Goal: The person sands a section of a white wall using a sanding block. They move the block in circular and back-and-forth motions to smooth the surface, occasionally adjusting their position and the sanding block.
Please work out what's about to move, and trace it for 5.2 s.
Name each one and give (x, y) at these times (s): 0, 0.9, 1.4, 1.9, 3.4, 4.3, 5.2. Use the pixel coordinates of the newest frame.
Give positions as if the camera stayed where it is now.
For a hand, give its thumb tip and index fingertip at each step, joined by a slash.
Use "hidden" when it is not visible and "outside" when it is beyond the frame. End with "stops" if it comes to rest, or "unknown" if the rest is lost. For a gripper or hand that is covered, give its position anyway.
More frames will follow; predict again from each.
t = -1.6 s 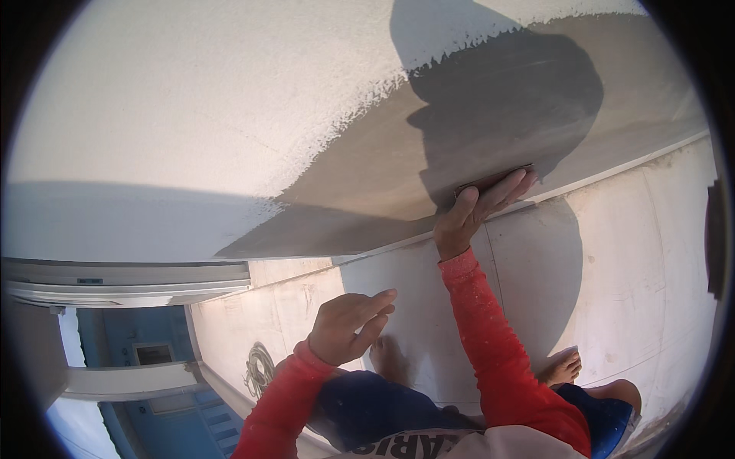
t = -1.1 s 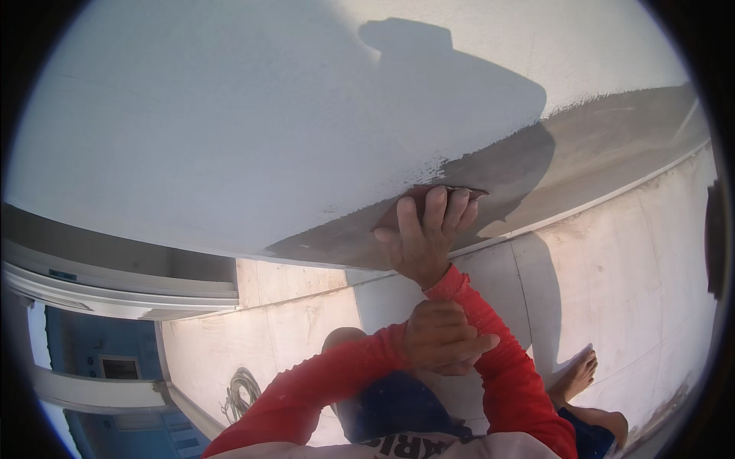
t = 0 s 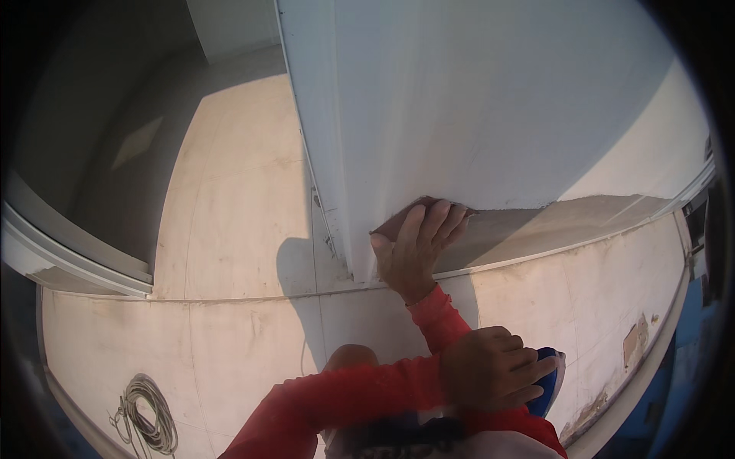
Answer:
reddish-brown sandpaper block: (416, 216) (411, 32) (515, 206) (505, 219) (532, 229) (398, 244) (509, 223)
left hand: (528, 384)/(551, 361) (527, 404)/(552, 385) (491, 391)/(502, 363) (494, 398)/(507, 373) (459, 410)/(455, 377) (479, 406)/(473, 389) (464, 388)/(459, 359)
right hand: (370, 240)/(410, 198) (346, 65)/outside (475, 208)/(523, 192) (486, 221)/(529, 218) (544, 227)/(538, 220) (384, 255)/(372, 242) (501, 226)/(518, 223)

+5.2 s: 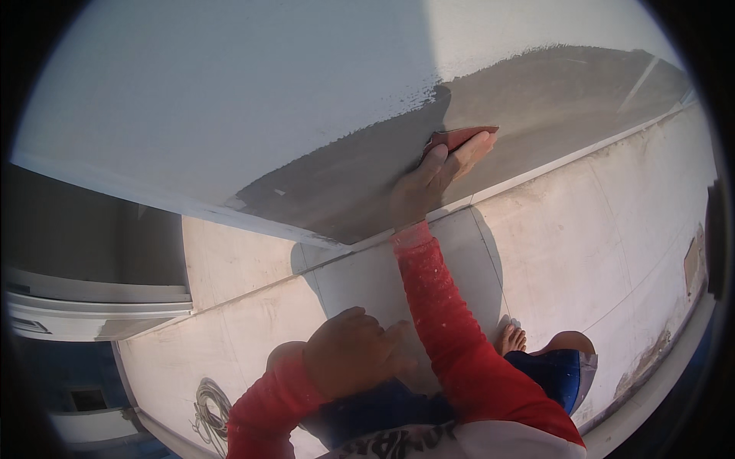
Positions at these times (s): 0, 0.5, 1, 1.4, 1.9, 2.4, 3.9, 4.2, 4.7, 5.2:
reddish-brown sandpaper block: (459, 139) (341, 196) (517, 107) (312, 222) (316, 224) (342, 231) (457, 187) (426, 203) (384, 234) (461, 195)
left hand: (408, 370)/(405, 332) (350, 246)/(331, 224) (377, 361)/(375, 330) (402, 322)/(414, 299) (366, 378)/(376, 347) (352, 355)/(356, 323) (314, 343)/(322, 301) (349, 351)/(362, 311) (358, 372)/(371, 328) (336, 376)/(344, 331)
right hand: (443, 146)/(479, 135) (305, 208)/(362, 183) (527, 107)/(515, 101) (285, 239)/(335, 216) (294, 236)/(347, 216) (323, 239)/(367, 226) (461, 188)/(467, 185) (428, 205)/(442, 200) (392, 231)/(402, 227) (460, 191)/(459, 183)

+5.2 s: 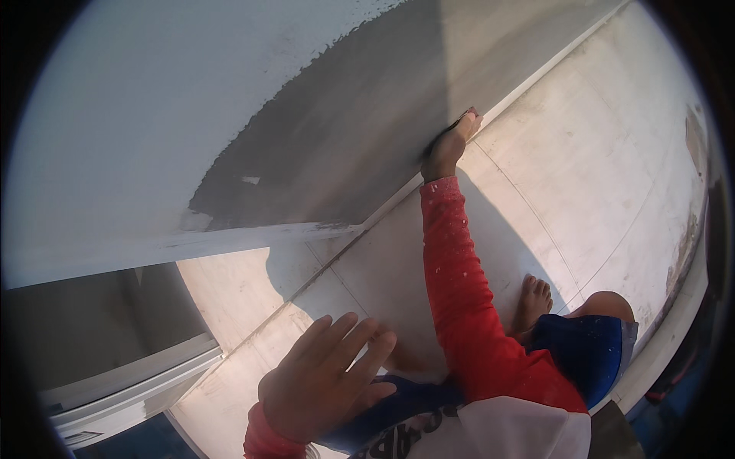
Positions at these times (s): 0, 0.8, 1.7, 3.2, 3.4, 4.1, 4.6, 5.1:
reddish-brown sandpaper block: (450, 127) (369, 116) (502, 43) (525, 61) (411, 138) (440, 114) (358, 199) (348, 207)
left hand: (401, 391)/(390, 335) (357, 317)/(347, 301) (432, 279)/(398, 254) (415, 296)/(381, 269) (419, 293)/(384, 263) unknown
right hand: (448, 122)/(442, 116) (332, 154)/(363, 92) (489, 44)/(512, 47) (483, 81)/(497, 83) (410, 134)/(434, 125) (446, 116)/(450, 112) (374, 187)/(393, 180) (359, 203)/(378, 193)

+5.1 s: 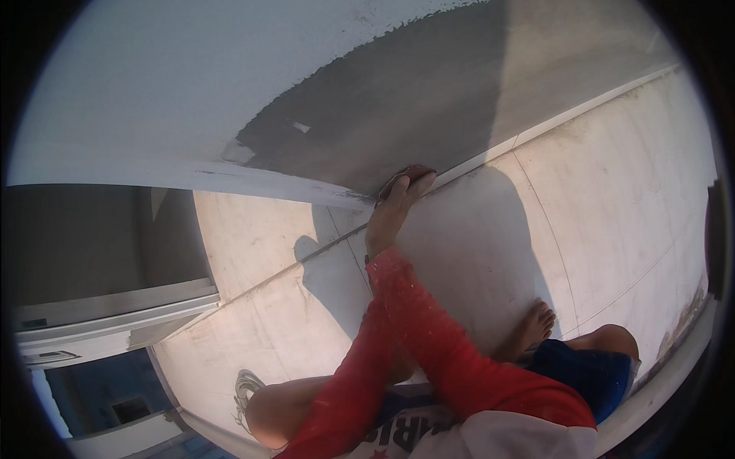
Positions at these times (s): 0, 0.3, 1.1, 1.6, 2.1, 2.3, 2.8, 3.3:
reddish-brown sandpaper block: (404, 178) (386, 172) (198, 128) (218, 138) (398, 209) (418, 208) (448, 220) (430, 222)
left hand: (403, 255)/(391, 237) (323, 242)/(318, 236) (197, 341)/(181, 301) (185, 294)/(166, 249) (318, 265)/(329, 228) (369, 240)/(376, 236) (427, 222)/(432, 227) (401, 217)/(417, 215)
right hand: (418, 176)/(437, 174) (379, 172)/(405, 164) (196, 166)/(234, 90) (213, 188)/(271, 118) (413, 196)/(426, 190) (434, 206)/(445, 197) (461, 203)/(459, 207) (438, 205)/(432, 206)

